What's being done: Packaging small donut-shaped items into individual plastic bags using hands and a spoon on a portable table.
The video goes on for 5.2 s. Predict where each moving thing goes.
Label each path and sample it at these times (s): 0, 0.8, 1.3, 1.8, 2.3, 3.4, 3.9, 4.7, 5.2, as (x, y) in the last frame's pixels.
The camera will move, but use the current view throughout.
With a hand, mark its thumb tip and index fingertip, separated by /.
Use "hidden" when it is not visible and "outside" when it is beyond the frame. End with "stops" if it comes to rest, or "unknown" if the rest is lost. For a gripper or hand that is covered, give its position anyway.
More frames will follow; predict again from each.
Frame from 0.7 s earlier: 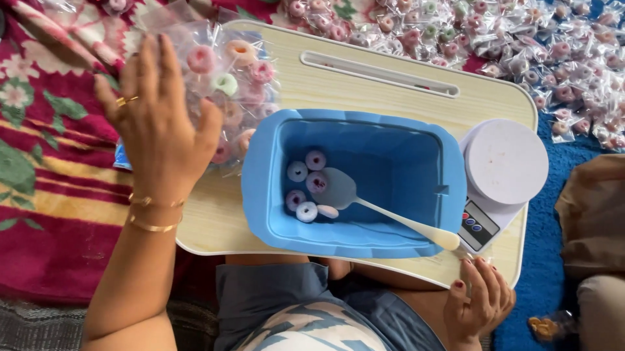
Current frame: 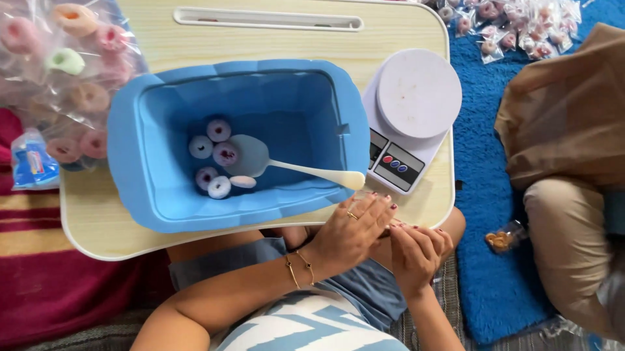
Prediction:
small clear plastic bag: (389, 216) (427, 222) (255, 174) (241, 159) (244, 209) (230, 165) (222, 169) (199, 184) (172, 193)
white plastic spoon: (291, 168) (291, 168) (291, 168) (291, 168) (291, 168) (291, 168) (289, 174) (310, 155) (273, 128)
pink mini donut: (226, 154) (226, 154) (226, 154) (226, 154) (226, 154) (226, 154) (226, 154) (288, 166) (273, 164)
lilac mini donut: (206, 177) (206, 177) hidden hidden hidden hidden hidden (252, 178) (239, 165)
bluish white mini donut: (219, 187) (219, 187) hidden hidden hidden hidden hidden (287, 181) (282, 178)
left hand: (379, 235)/(394, 205) (383, 293)/(396, 246) (229, 189)/(233, 184) (224, 176)/(209, 172) (218, 207)/(237, 177) (202, 186)/(199, 172) (184, 183)/(187, 174) (161, 185)/(170, 180) (151, 182)/(159, 176)
right hand: (392, 229)/(392, 226) (456, 224)/(461, 224) (273, 164)/(271, 142) (265, 181)/(259, 162) (276, 217)/(277, 211) (294, 201)/(289, 171) (301, 187)/(305, 168) (350, 180)/(341, 159) (300, 141)/(307, 140)

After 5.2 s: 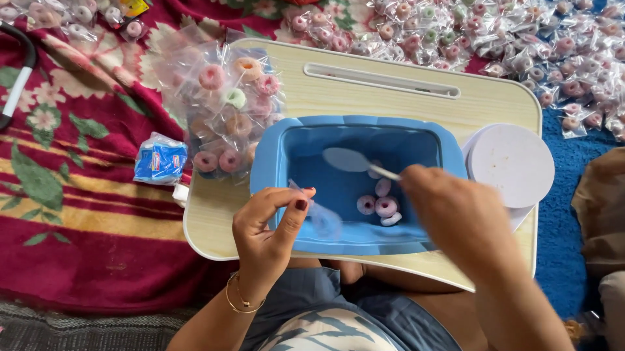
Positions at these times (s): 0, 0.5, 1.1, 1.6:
small clear plastic bag: (318, 214) (331, 212) (336, 204) (334, 196)
white plastic spoon: (381, 171) (453, 227) (414, 168) (369, 189)
right hand: (411, 189)/(414, 188) (497, 272)/(491, 252) (453, 192)/(472, 194) (385, 215)/(387, 187)

